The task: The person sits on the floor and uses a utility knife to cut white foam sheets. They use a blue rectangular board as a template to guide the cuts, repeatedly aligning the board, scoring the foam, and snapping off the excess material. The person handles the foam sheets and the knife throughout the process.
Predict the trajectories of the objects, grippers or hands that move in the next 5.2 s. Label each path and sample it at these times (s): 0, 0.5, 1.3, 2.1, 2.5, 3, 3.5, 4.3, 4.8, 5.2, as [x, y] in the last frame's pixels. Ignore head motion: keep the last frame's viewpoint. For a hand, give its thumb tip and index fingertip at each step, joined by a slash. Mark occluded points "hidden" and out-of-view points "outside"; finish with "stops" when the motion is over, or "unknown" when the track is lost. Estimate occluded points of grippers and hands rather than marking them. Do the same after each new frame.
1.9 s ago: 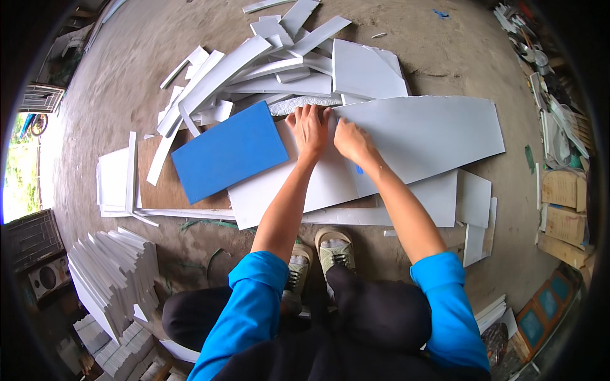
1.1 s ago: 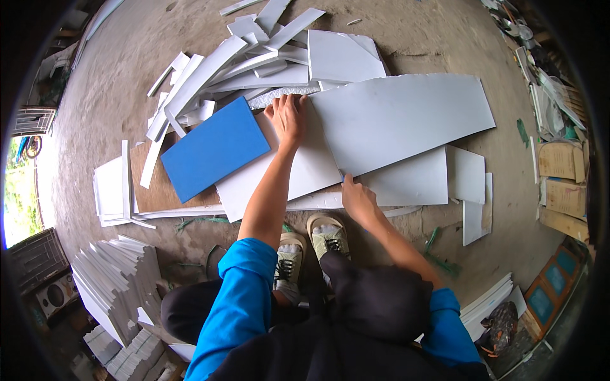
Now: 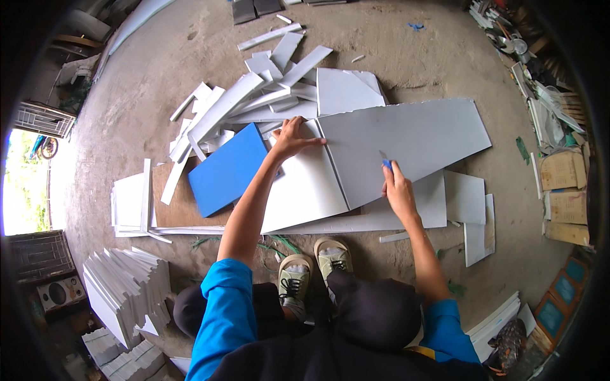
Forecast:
blue utility knife: [387, 166] [414, 159] [366, 163] [350, 181] [345, 174] [349, 176] [342, 175] [338, 164] [322, 161] [317, 160]
short white foam sheet: [297, 183] [269, 193] [273, 214] [269, 215] [269, 205] [272, 187] [275, 177] [252, 184] [242, 187] [236, 190]
long white foam sheet: [402, 145] [412, 104] [419, 111] [415, 111] [399, 108] [395, 96] [372, 93] stops
left hand: [325, 145]/[306, 123] [340, 136]/[325, 108] [329, 143]/[334, 124] [330, 158]/[335, 145] [325, 157]/[330, 140] [327, 151]/[324, 137] [323, 157]/[327, 141] [289, 161]/[292, 152] [284, 174]/[290, 163] [277, 184]/[286, 167]
right hand: [386, 169]/[387, 169] [409, 166]/[427, 129] [370, 181]/[377, 174] [351, 189]/[357, 184] [347, 184]/[350, 178] [348, 184]/[357, 181] [342, 183]/[349, 180] [339, 174]/[347, 170] [327, 170]/[330, 167] [322, 168]/[326, 163]

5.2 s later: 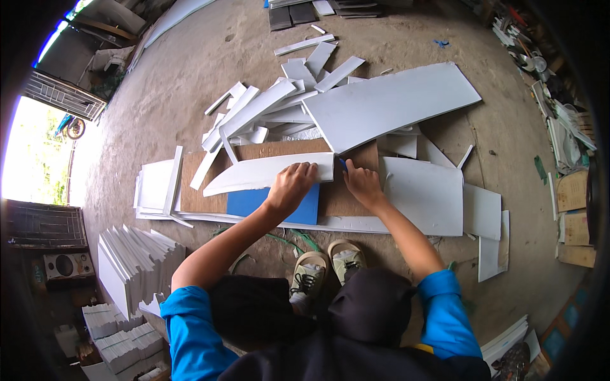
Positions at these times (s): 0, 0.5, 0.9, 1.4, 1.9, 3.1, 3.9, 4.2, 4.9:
blue utility knife: [343, 165] [343, 165] [340, 157] [341, 162] [358, 149] [381, 171] [377, 176] [360, 186] [360, 186]
blue rectangular template board: [271, 200] [271, 200] [271, 200] [271, 200] [271, 200] [279, 198] [183, 158] [266, 154] [303, 161]
short white foam sheet: [269, 173] [265, 173] [265, 173] [259, 179] [246, 179] [289, 172] [290, 175] [290, 175] [301, 126]
left hand: [305, 181]/[314, 165] [308, 182]/[314, 167] [309, 179]/[314, 167] [307, 182]/[315, 168] [320, 161]/[313, 142] [255, 197]/[229, 201] [181, 161]/[173, 159] [278, 165]/[277, 159] [303, 183]/[275, 171]
right hand: [347, 173]/[351, 169] [348, 174]/[351, 171] [344, 165]/[346, 161] [347, 170]/[350, 165] [361, 152]/[367, 150] [383, 151]/[391, 153] [379, 170]/[387, 164] [378, 172]/[397, 160] [346, 138]/[350, 120]

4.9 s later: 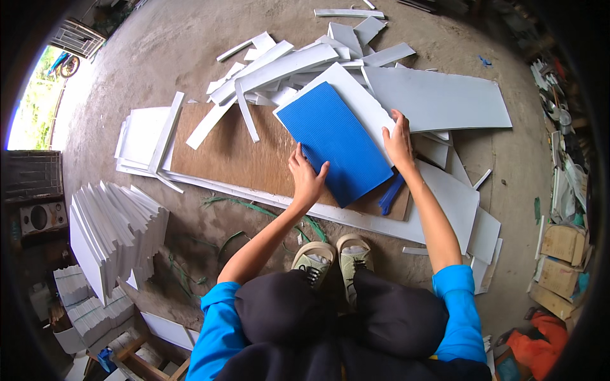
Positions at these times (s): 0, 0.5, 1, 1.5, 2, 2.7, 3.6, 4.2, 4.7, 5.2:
blue rectangular template board: [335, 141] [323, 157] [355, 132] [323, 159] [321, 144] [322, 152] stops
short white foam sheet: [357, 105] [356, 135] [335, 167] [335, 167] [340, 125] [346, 124] [353, 124] stops
left hand: [327, 164]/[297, 143] [296, 156]/[291, 145] [298, 137]/[299, 123] [301, 178]/[291, 159] [306, 164]/[291, 138] [307, 173]/[294, 146] [338, 211]/[330, 173] [337, 209]/[329, 173] [310, 151]/[287, 138] [305, 127]/[285, 133]
right hand: [385, 127]/[395, 110] [366, 150]/[375, 135] [402, 107]/[390, 105] [360, 163]/[366, 141] [359, 155]/[366, 131] [359, 162]/[364, 138] stops

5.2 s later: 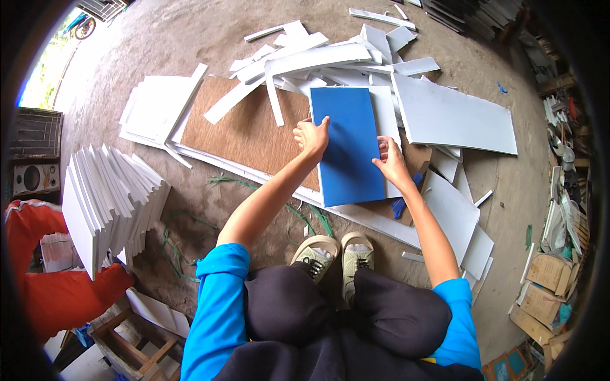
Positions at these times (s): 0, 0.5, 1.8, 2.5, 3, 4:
blue utility knife: [412, 189] [412, 189] [407, 173] [395, 146] [394, 178] [392, 140]
blue rectangular template board: [347, 145] [332, 132] [335, 159] stops
short white foam sheet: [383, 122] [349, 175] [354, 203] stops
left hand: [328, 120]/[306, 122] [339, 106]/[332, 85] [380, 139]/[376, 126] stops
right hand: [373, 161]/[379, 138] [414, 171]/[426, 161] [401, 174]/[397, 184] [388, 153]/[393, 154] [391, 186]/[394, 185] [389, 144]/[391, 145]

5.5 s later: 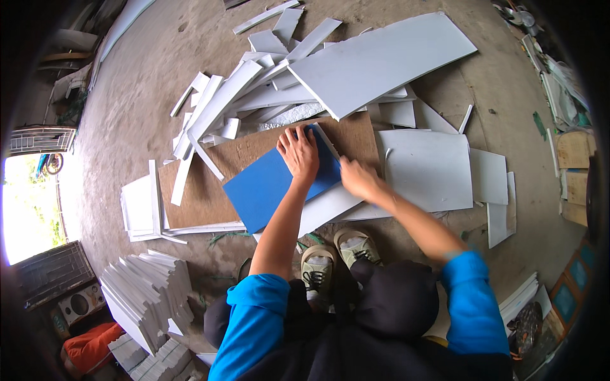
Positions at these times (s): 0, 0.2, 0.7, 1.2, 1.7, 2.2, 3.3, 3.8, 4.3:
blue utility knife: [338, 161] [357, 189] [321, 131] [337, 153] [361, 190] [319, 132] [343, 147] [340, 151] [354, 181]
right hand: [347, 171]/[348, 167] [364, 200]/[364, 193] [326, 133]/[331, 133] [316, 132]/[324, 136] [366, 196]/[368, 192] [323, 134]/[329, 134] [345, 153]/[351, 153] [320, 135]/[325, 137] [358, 186]/[360, 183]

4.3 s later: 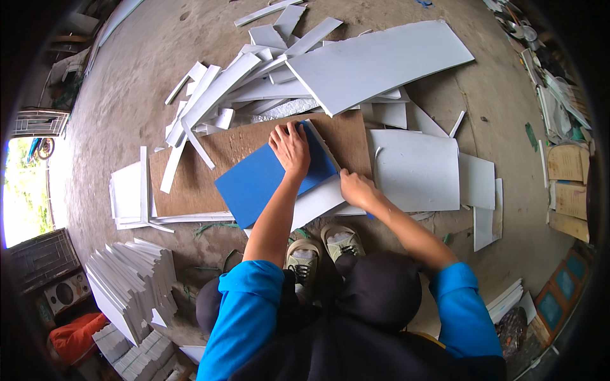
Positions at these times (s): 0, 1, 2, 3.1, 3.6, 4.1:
blue utility knife: [343, 177] [345, 170] [368, 144] [384, 144] [373, 139] [372, 136]
blue rectangular template board: [272, 175] [239, 179] [215, 142] stops
short white foam sheet: [316, 200] [303, 177] [286, 133] [256, 167] [278, 161] [279, 160]
left hand: [301, 125]/[293, 123] [281, 168]/[278, 143] [287, 94]/[261, 62] [275, 126]/[268, 97] [332, 129]/[328, 103] [343, 124]/[340, 103]
right hand: [347, 182]/[348, 179] [344, 173]/[350, 171] [367, 152]/[376, 138] [376, 150]/[375, 134] [377, 154]/[384, 149] [377, 150]/[379, 154]

